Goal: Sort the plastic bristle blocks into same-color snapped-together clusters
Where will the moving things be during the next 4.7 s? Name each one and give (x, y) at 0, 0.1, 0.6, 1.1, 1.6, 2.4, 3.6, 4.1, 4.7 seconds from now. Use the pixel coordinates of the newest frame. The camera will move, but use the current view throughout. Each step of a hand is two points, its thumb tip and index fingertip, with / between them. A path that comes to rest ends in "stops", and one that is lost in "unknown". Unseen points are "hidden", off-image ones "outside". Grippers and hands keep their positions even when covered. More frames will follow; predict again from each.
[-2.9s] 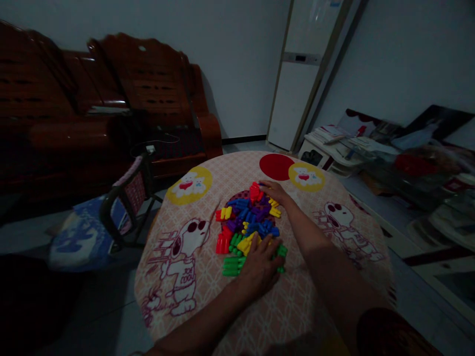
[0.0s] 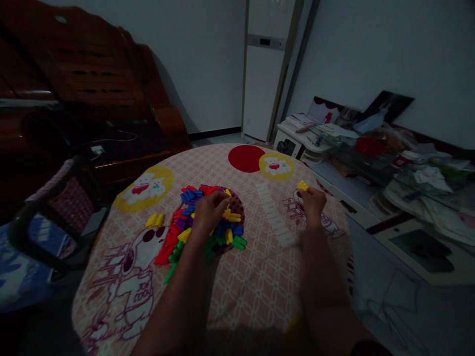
yellow bristle block: (303, 186) (309, 189) (311, 186) (310, 192) stops
yellow bristle block: hidden hidden hidden (240, 203) (272, 199) (280, 211) (315, 196) stops
left hand: (228, 199)/(228, 199) (220, 198)/(220, 197) (227, 213)/(228, 205) (244, 206)/(243, 200) (244, 206)/(247, 200) (241, 206)/(244, 203) (241, 206)/(245, 204) (219, 199)/(222, 192) (224, 206)/(227, 198)
right hand: (299, 189)/(298, 193) (307, 193)/(307, 195) (306, 186)/(306, 183) (240, 204)/(237, 200) (274, 201)/(270, 190) (286, 212)/(283, 211) (313, 199)/(314, 199) (321, 193)/(317, 189) (281, 190)/(275, 187)

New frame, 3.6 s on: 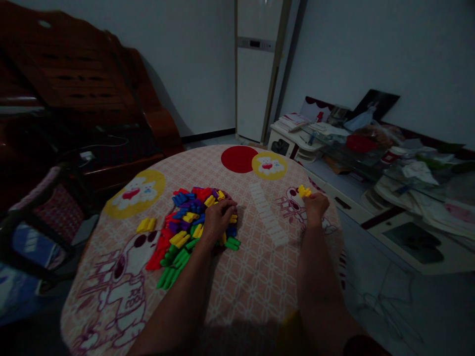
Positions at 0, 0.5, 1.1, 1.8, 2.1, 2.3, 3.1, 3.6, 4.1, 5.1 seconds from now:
yellow bristle block: hidden hidden hidden hidden (229, 199) (231, 202) (272, 191) (318, 195) (315, 197) (307, 200)
left hand: (234, 207)/(237, 205) (211, 201)/(214, 194) (217, 208)/(220, 200) (225, 212)/(225, 205) (230, 204)/(228, 196) (234, 200)/(229, 198) (238, 202)/(236, 200) (236, 203)/(235, 202) (234, 203)/(234, 203) (186, 200)/(187, 200)
right hand: (305, 198)/(307, 197) (312, 191)/(309, 187) (273, 189)/(267, 187) (251, 203)/(245, 201) (244, 206)/(237, 197) (236, 210)/(230, 199) (274, 193)/(273, 195) (318, 197)/(320, 198) unknown

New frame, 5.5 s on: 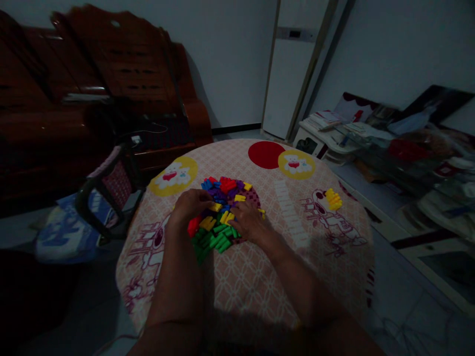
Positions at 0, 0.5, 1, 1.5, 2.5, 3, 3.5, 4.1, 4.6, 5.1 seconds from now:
yellow bristle block: (240, 198) (242, 199) (325, 192) (326, 190) (326, 194) hidden hidden hidden hidden hidden
yellow bristle block: (180, 204) (180, 204) (180, 204) (180, 204) (188, 202) (256, 197) (289, 192) (328, 194) stops
left hand: (212, 204)/(212, 204) (219, 205)/(217, 205) (220, 204)/(218, 204) (218, 205)/(217, 205) (193, 202)/(188, 200) (259, 200)/(257, 192) (267, 205)/(270, 190) (264, 201)/(266, 193) (238, 191)/(238, 186) (240, 209)/(240, 203)
right hand: (229, 222)/(228, 214) (246, 201)/(247, 202) (328, 195)/(326, 195) (327, 193)/(328, 193) (292, 186)/(289, 189) (256, 194)/(255, 194) (288, 194)/(284, 186) (332, 200)/(329, 198) (332, 196)/(333, 195) (280, 190)/(279, 191)

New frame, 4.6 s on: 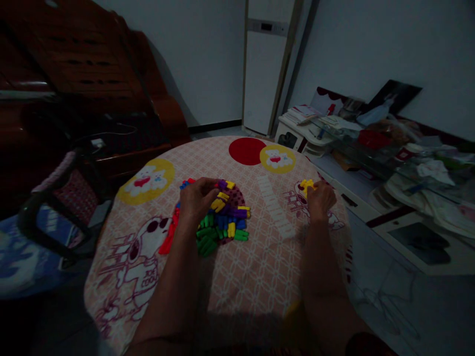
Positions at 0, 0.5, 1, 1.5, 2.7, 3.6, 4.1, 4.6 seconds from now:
yellow bristle block: (218, 205) (222, 205) (232, 196) (257, 190) hidden hidden hidden hidden
yellow bristle block: (244, 210) (244, 210) (244, 210) (244, 210) (244, 210) (282, 195) (313, 194) (313, 196)
left hand: (218, 192)/(218, 186) (223, 209)/(223, 203) (234, 200)/(231, 195) (244, 195)/(244, 200) (231, 199)/(234, 196) (245, 199)/(246, 197) (240, 198)/(241, 197) (192, 197)/(191, 199)
right hand: (311, 187)/(312, 186) (263, 186)/(261, 187) (238, 203)/(231, 191) (261, 188)/(257, 187) (285, 190)/(281, 189) (286, 190)/(283, 192) (315, 192)/(313, 193) (262, 195)/(258, 198)

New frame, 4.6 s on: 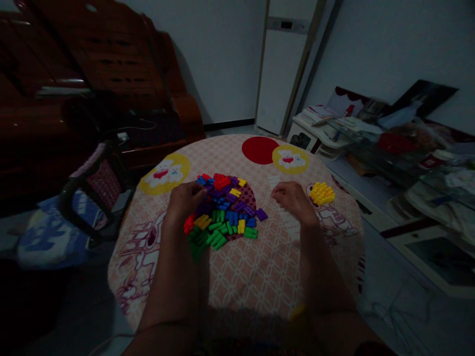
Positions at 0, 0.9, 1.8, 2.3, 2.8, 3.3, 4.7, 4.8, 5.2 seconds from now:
yellow bristle block: (241, 226) (256, 201) (305, 202) (328, 203) hidden hidden hidden hidden hidden
left hand: (206, 191)/(205, 193) (215, 212)/(213, 207) (210, 219)/(217, 206) (211, 220)/(218, 205) (209, 208)/(213, 200) (191, 188)/(194, 187) (203, 188)/(204, 185) stops
right hand: (273, 195)/(270, 197) (254, 210)/(254, 206) unknown

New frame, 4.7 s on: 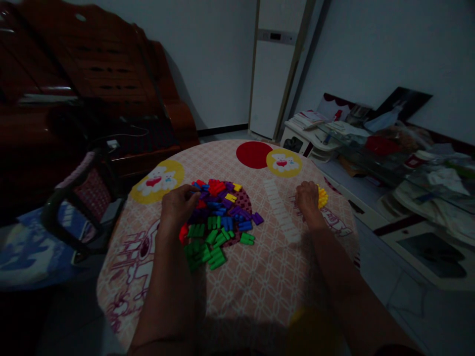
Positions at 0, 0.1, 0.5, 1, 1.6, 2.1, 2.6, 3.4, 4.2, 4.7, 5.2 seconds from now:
yellow bristle block: (237, 187) (237, 187) (237, 187) (237, 187) (246, 193) (289, 195) (306, 195) hidden hidden hidden hidden
yellow bristle block: (231, 198) (231, 198) (231, 198) (231, 198) (231, 198) (231, 198) (231, 198) (228, 199) (316, 204) (310, 205) (311, 207)
left hand: (198, 194)/(199, 192) (199, 194)/(199, 192) (199, 195)/(199, 193) (204, 194)/(204, 192) (205, 194)/(205, 193) (206, 195)/(206, 193) (205, 195)/(204, 193) (205, 195)/(205, 193) (208, 195)/(209, 193) (185, 193)/(187, 191) unknown
right hand: (299, 191)/(298, 194) (299, 192)/(298, 195) (300, 192)/(299, 195) (265, 186)/(263, 186) (246, 194)/(244, 194) (290, 193)/(286, 189) (310, 195)/(308, 194) (228, 204)/(225, 198) (319, 207)/(315, 203) (312, 201)/(311, 202) (261, 208)/(260, 211)

